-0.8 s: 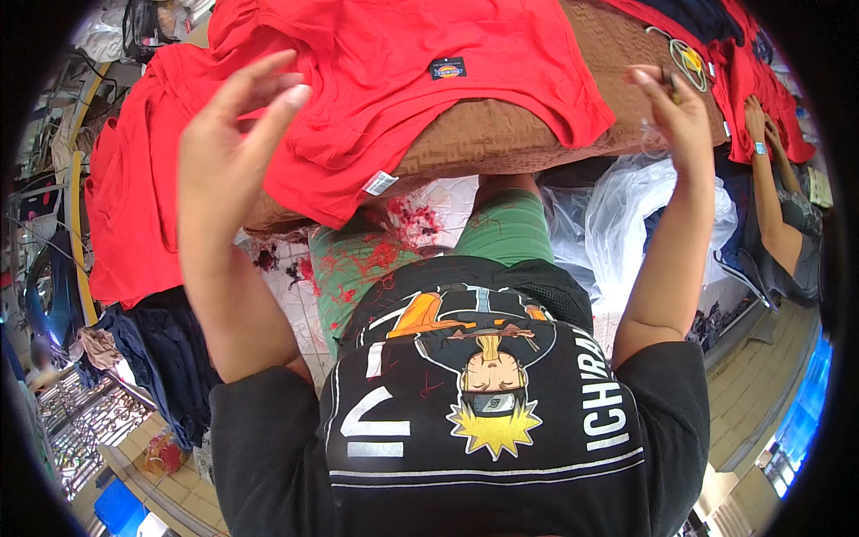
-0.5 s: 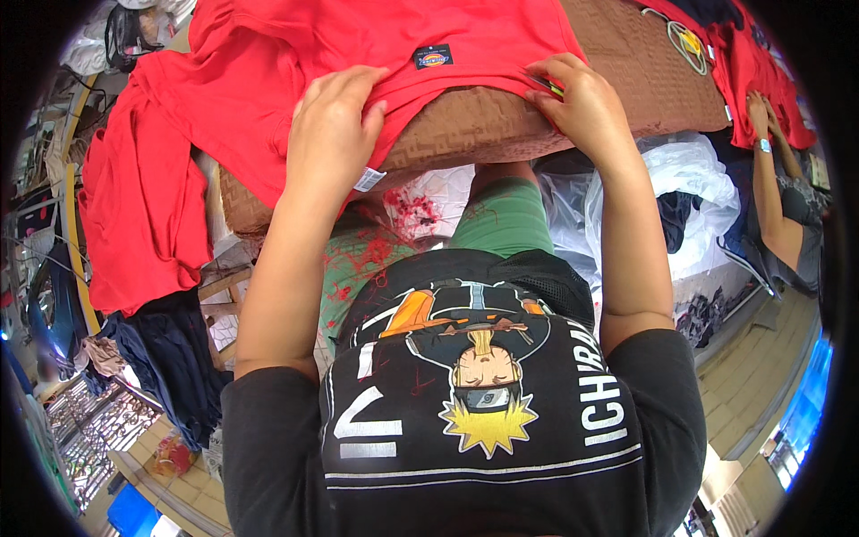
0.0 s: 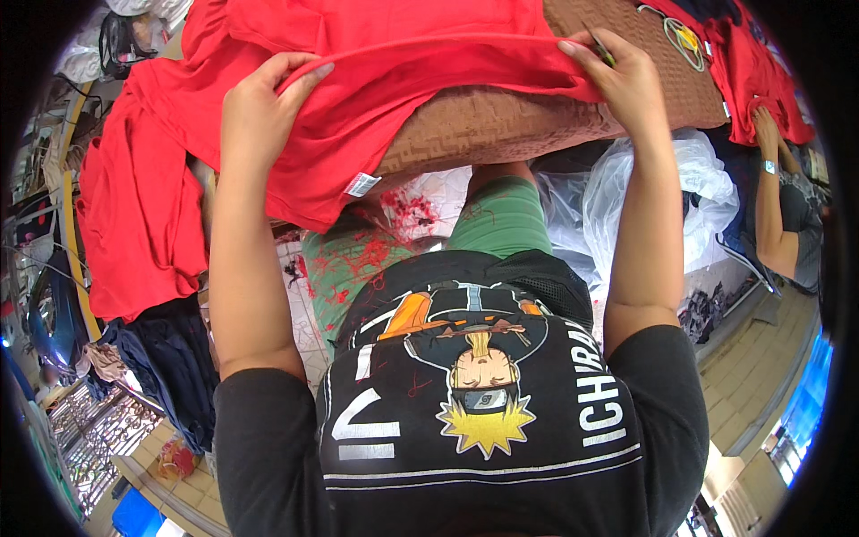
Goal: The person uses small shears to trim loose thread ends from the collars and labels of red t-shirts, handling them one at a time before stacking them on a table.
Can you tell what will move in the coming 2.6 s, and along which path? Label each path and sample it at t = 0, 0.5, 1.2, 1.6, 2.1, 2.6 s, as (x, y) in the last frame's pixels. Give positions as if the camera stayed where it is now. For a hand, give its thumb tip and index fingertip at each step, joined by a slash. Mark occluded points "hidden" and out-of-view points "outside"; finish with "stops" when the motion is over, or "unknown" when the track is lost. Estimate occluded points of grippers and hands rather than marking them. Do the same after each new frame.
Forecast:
red t-shirt: (389, 60) (393, 36) (416, 36) (408, 29) (404, 36) (399, 30)
small thread shears: (600, 48) (558, 38) (483, 38) (480, 38) (590, 89) (547, 39)
left hand: (317, 71)/(312, 61) (431, 38)/(432, 17) (425, 25)/(418, 23) (448, 45)/(446, 62) (468, 73)/(489, 51) (473, 68)/(489, 51)
right hand: (563, 46)/(570, 44) (529, 33)/(544, 30) (479, 41)/(492, 29) (476, 44)/(487, 32) (567, 85)/(574, 69) (531, 36)/(540, 28)

